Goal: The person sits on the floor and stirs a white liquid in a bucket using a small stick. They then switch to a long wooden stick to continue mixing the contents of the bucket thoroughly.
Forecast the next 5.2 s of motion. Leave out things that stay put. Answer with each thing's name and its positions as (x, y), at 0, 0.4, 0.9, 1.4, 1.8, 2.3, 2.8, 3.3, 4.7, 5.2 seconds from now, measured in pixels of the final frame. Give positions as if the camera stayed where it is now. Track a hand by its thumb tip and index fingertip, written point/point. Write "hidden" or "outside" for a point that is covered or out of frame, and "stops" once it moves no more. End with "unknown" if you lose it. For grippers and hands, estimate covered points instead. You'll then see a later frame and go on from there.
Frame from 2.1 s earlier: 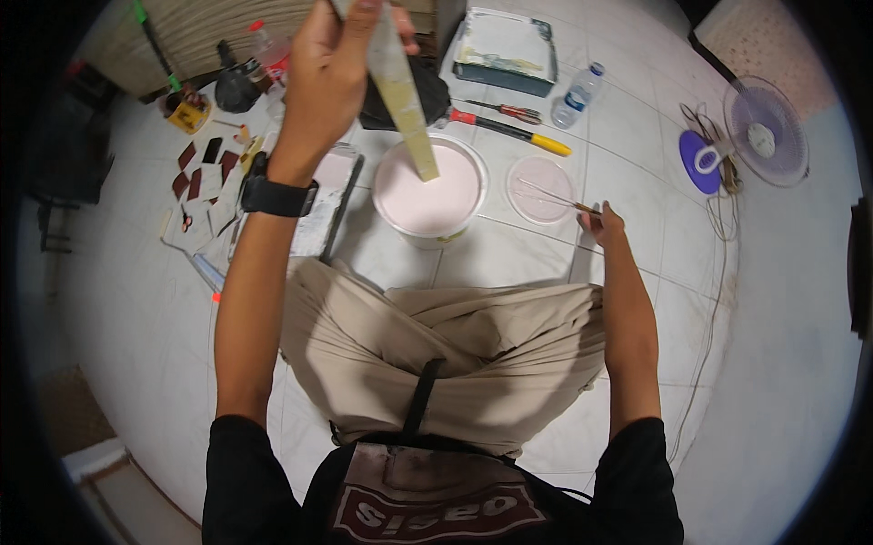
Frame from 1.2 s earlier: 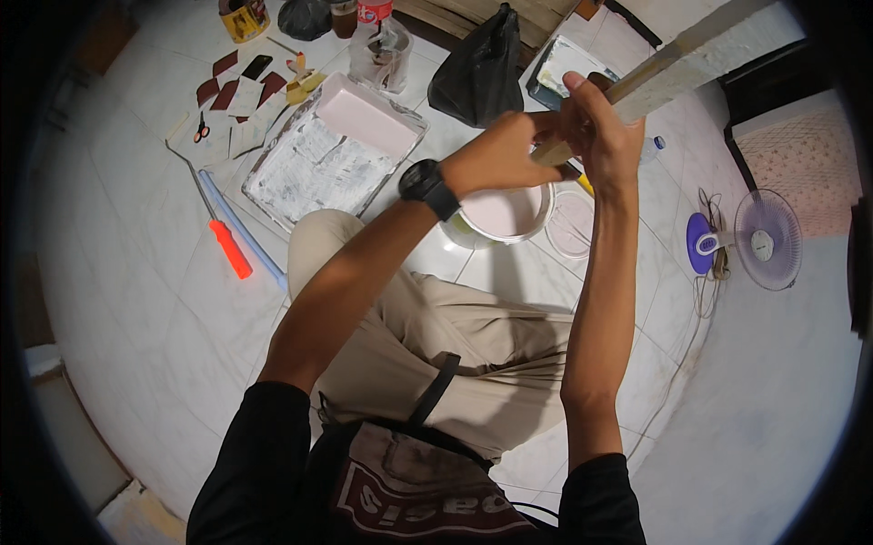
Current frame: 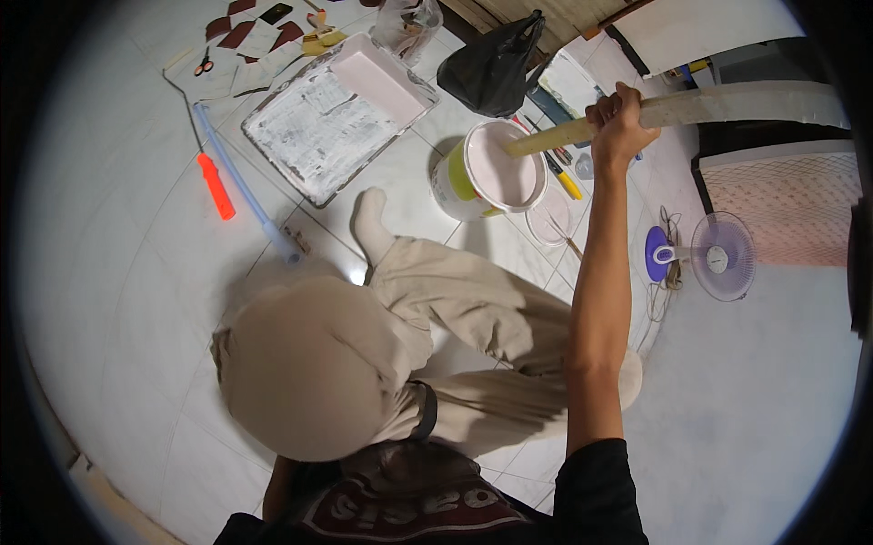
long flat wooden stick: (662, 112) (663, 102) (654, 99) (681, 165) (696, 126) (694, 139) (682, 163) (663, 133) (686, 170) (669, 140)
left hand: (277, 388)/(261, 381) (280, 388)/(258, 384) (271, 388)/(252, 374) (653, 154)/(630, 63) (717, 124)/(701, 104) (722, 146)/(717, 127) (656, 103)/(634, 69) (406, 91)/(404, 96) (403, 117)/(403, 117) (407, 120)/(404, 120)
right hand: (625, 87)/(619, 101) (617, 86)/(620, 107) (604, 77)/(610, 103) (608, 132)/(616, 153) (585, 160)/(595, 185) (594, 144)/(601, 172) (584, 123)/(584, 143) (592, 100)/(592, 126) (598, 126)/(598, 151) (589, 112)/(583, 129)

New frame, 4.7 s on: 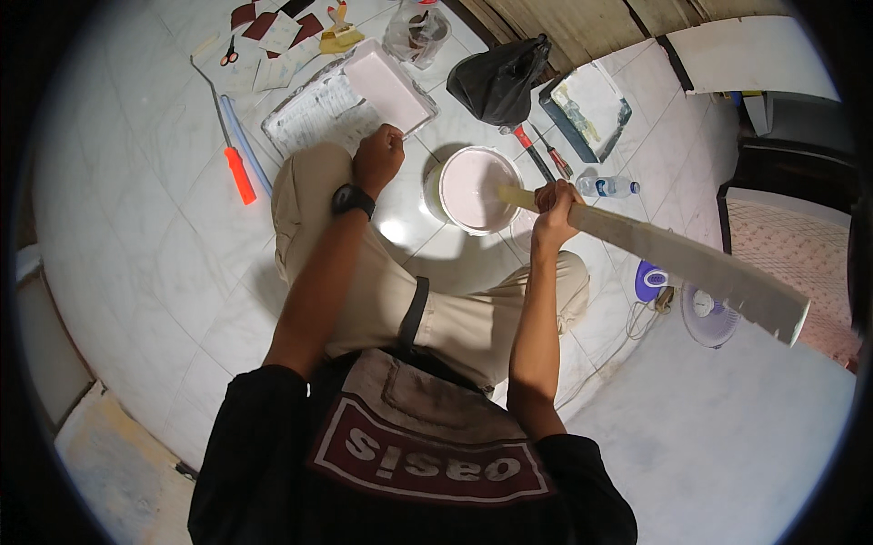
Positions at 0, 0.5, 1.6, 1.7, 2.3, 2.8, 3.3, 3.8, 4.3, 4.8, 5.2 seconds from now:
long flat wooden stick: (641, 240) (627, 210) (622, 211) (623, 210) (635, 243) (621, 224) (634, 219) (627, 203) (635, 220) (631, 203) (628, 235)
right hand: (561, 179)/(554, 203) (550, 168)/(540, 183) (557, 169)/(549, 191) (560, 165)/(551, 184) (547, 192)/(543, 217) (564, 173)/(556, 192) (552, 178)/(547, 198) (569, 166)/(559, 177) (548, 175)/(544, 194) (586, 174)/(577, 180) (573, 183)/(567, 200)

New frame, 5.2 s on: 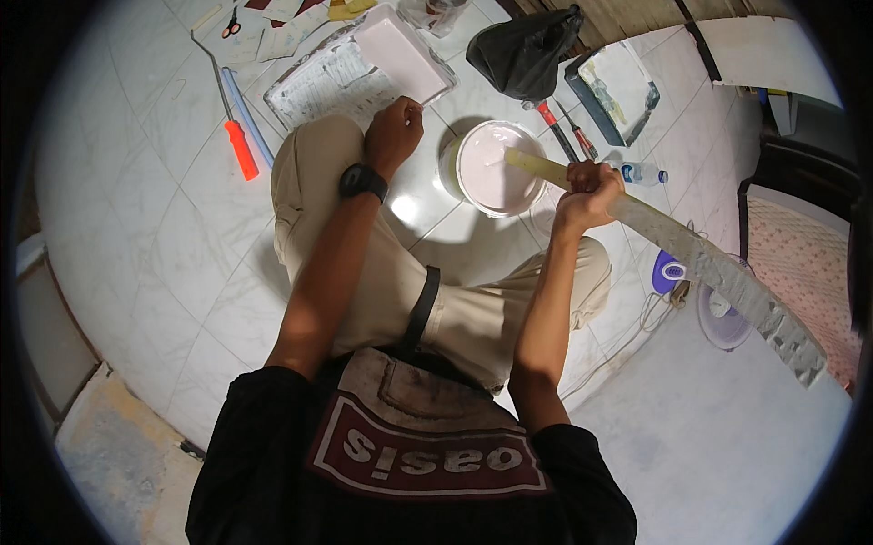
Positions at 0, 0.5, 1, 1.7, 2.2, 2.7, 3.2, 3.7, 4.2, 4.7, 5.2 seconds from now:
long flat wooden stick: (662, 230) (651, 245) (638, 244) (647, 251) (670, 240) (636, 257) (630, 250) (656, 226) (664, 210) (678, 230) (646, 255)
right hand: (605, 167)/(596, 185) (629, 205)/(614, 220) (692, 253)/(671, 274) (585, 183)/(580, 211) (630, 193)/(619, 215) (642, 231)/(629, 247) (686, 260)/(667, 280) (613, 181)/(602, 207) (577, 152)/(570, 174) (628, 187)/(621, 211) (645, 227)/(631, 245)

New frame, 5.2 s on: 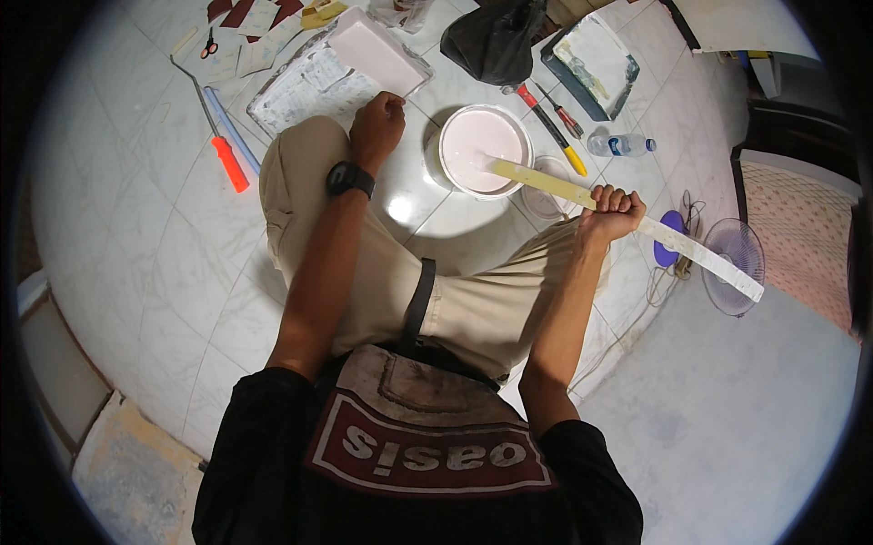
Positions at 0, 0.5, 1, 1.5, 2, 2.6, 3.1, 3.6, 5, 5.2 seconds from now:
long flat wooden stick: (641, 222) (654, 216) (648, 169) (665, 171) (641, 216) (631, 203) (647, 160) (655, 137) (639, 103) (641, 105)
right hand: (637, 194)/(625, 213) (677, 198)/(660, 226) (568, 128)/(567, 155) (571, 132)/(570, 158) (614, 176)/(602, 197) (681, 197)/(664, 223) (567, 126)/(568, 153) (564, 100)/(565, 127) (530, 98)/(529, 125) (547, 99)/(546, 116)

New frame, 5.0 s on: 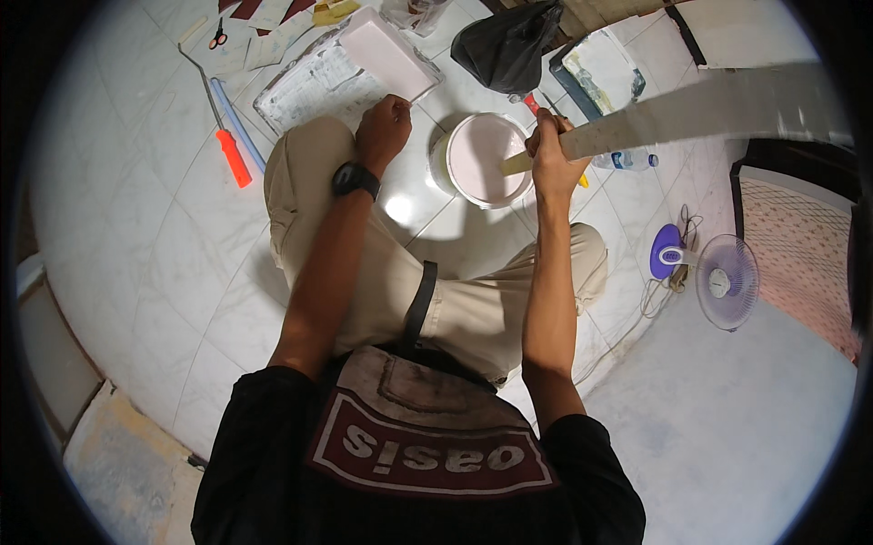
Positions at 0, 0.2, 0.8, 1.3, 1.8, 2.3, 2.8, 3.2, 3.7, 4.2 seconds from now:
long flat wooden stick: (648, 124) (650, 125) (669, 208) (660, 188) (666, 202) (657, 218) (662, 197) (662, 221) (668, 191) (662, 215)
right hand: (542, 112)/(539, 138) (559, 114)/(557, 130) (590, 137)/(578, 164) (569, 143)/(561, 171) (597, 141)/(588, 164) (567, 161)/(562, 191) (595, 140)/(587, 161) (565, 165)/(560, 190) (590, 132)/(582, 155) (555, 161)/(550, 188)

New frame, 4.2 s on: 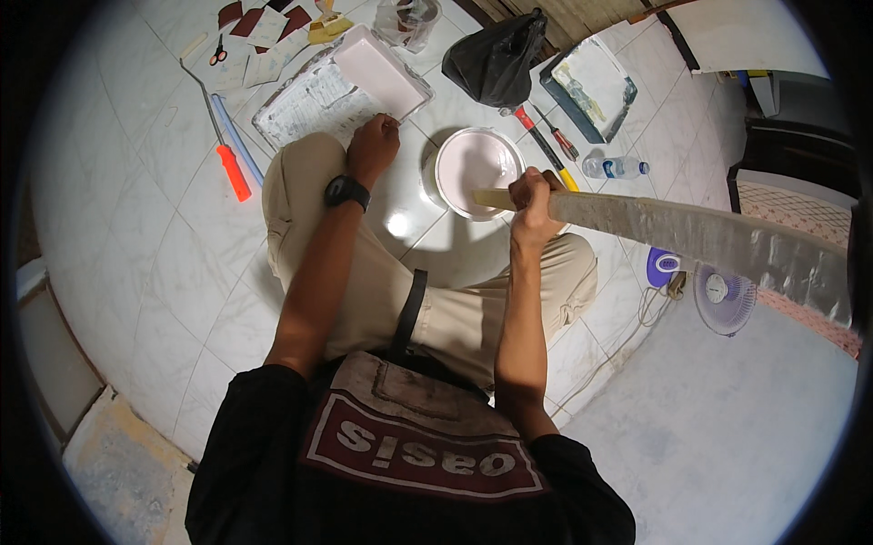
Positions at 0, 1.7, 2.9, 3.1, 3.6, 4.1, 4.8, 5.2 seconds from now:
long flat wooden stick: (644, 219) (648, 259) (649, 198) (649, 201) (652, 213) (649, 217) (641, 206) (655, 201)
right hand: (536, 171)/(531, 197) (557, 187)/(551, 213) (538, 161)/(536, 186) (560, 144)/(554, 167) (567, 178)/(564, 202) (640, 185)/(628, 208) (570, 166)/(569, 191) (555, 146)/(551, 171)

